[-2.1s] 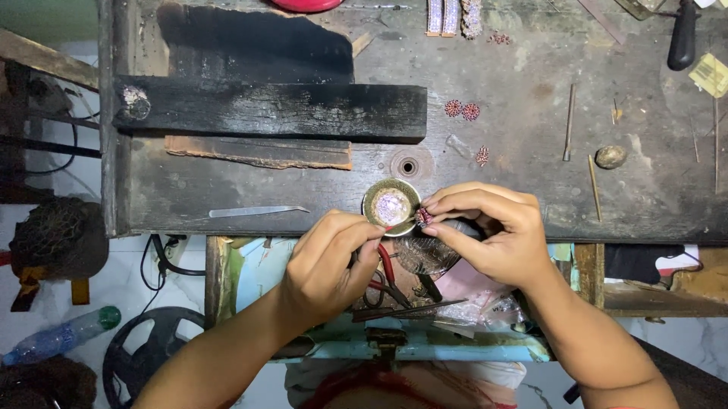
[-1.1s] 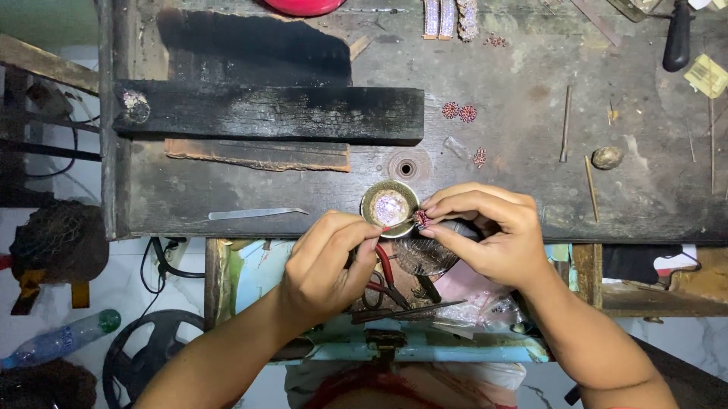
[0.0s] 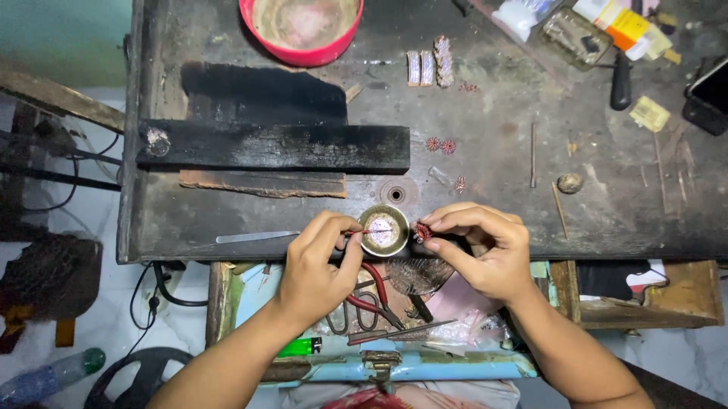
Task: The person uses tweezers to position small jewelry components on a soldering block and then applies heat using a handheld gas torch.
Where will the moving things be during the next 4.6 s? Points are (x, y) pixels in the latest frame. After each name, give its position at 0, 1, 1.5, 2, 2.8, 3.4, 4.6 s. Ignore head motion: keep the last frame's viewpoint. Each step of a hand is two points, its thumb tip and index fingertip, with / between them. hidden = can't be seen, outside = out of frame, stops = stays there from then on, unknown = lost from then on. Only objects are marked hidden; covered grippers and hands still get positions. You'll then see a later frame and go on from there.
thin red-handled applicator brush: (369, 232) (371, 230) (373, 232) (373, 233) (381, 238) stops
left hand: (356, 233)/(362, 231) (360, 230)/(363, 229) (360, 233)/(363, 232) (358, 234)/(364, 234) (361, 238)/(365, 239) (363, 238)/(366, 240) (370, 242)/(371, 243)
right hand: (423, 239)/(433, 230) (430, 227)/(432, 215) (426, 228)/(431, 216) (424, 230)/(429, 218) (416, 237)/(420, 228) stops

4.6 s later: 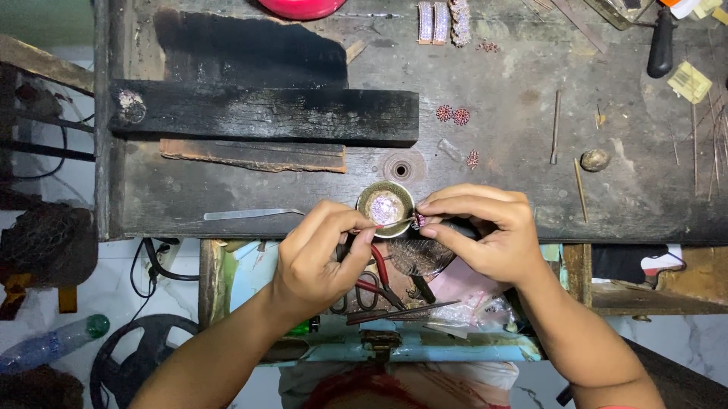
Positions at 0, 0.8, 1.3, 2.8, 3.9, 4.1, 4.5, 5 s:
round red flower-shaped jewelry piece: (419, 222) (419, 216) (451, 191) (478, 145) (397, 99) (356, 104) (312, 115) (312, 118)
thin red-handled applicator brush: (388, 225) (374, 210) (373, 211) (369, 214) (370, 215) (365, 210) stops
left hand: (372, 227)/(374, 227) (351, 212)/(354, 216) (366, 216)/(361, 203) (355, 214)/(358, 210) (353, 207)/(354, 203) (358, 211)/(360, 205) (357, 211)/(358, 200) (355, 209)/(356, 198)
right hand: (421, 224)/(423, 214) (423, 223)/(428, 211) (455, 200)/(465, 192) (472, 141)/(552, 112) (391, 119)/(405, 79) (359, 120)/(365, 92) (313, 125)/(315, 100) (313, 133)/(314, 107)

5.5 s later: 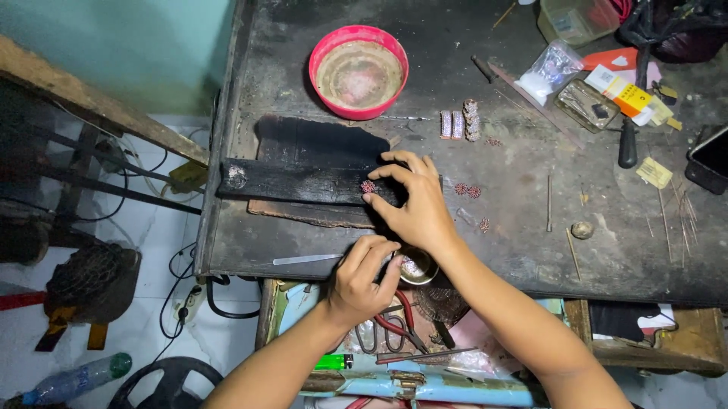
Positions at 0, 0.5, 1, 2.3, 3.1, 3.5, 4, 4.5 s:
light blue wooden tool drawer: (407, 344) (407, 344) (407, 344) (407, 344) (418, 326) (409, 310) (412, 311) (413, 315)
left hand: (402, 256)/(401, 249) (401, 258)/(401, 249) (403, 257)/(403, 249) (422, 359)/(415, 332) (393, 368)/(382, 348) (314, 326)/(298, 291) (175, 188)/(181, 189) (214, 339)/(224, 348)
right hand: (369, 197)/(371, 179) (369, 197)/(370, 181) (369, 198)/(370, 179) (450, 229)/(456, 224) (524, 302)/(539, 333) (457, 302)/(471, 329) (434, 307)/(450, 332) outside/(312, 367)

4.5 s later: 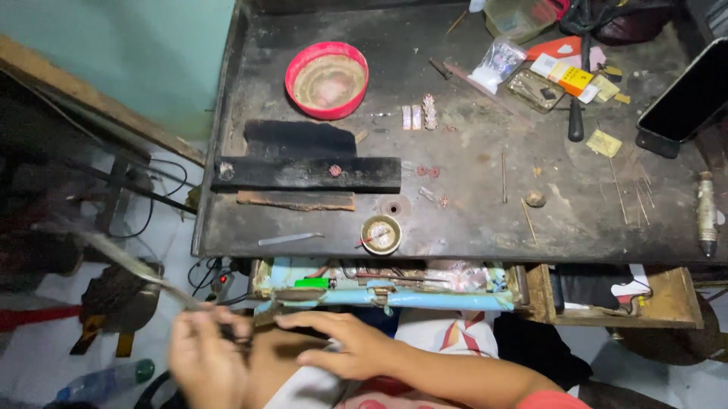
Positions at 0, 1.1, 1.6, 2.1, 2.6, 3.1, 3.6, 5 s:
handheld metal gas torch: (159, 283) (375, 249) (387, 246) (387, 256) (390, 253) (379, 263) (348, 265) (309, 264)
green lighter: (314, 283) (314, 283) (314, 283) (317, 292) (306, 274) (338, 232) (306, 289) (311, 275)
right hand: (303, 360)/(284, 324) (392, 299)/(372, 291) (392, 296)/(378, 294) (398, 310)/(390, 279) (393, 316)/(400, 269) (383, 327)/(393, 273) (355, 327)/(359, 274) outside/(322, 360)

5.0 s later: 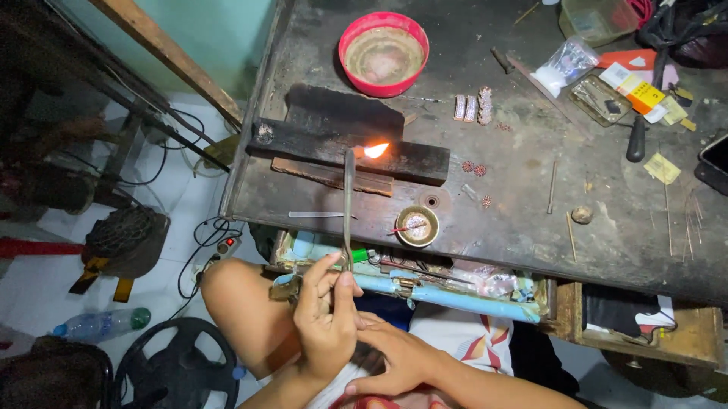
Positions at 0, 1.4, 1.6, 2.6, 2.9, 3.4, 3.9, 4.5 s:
right hand: (349, 392)/(333, 338) (506, 237)/(504, 228) (500, 234)/(498, 231) (360, 392)/(344, 345) (356, 396)/(345, 351) (357, 394)/(353, 350) (407, 317)/(397, 287) (483, 230)/(483, 226)

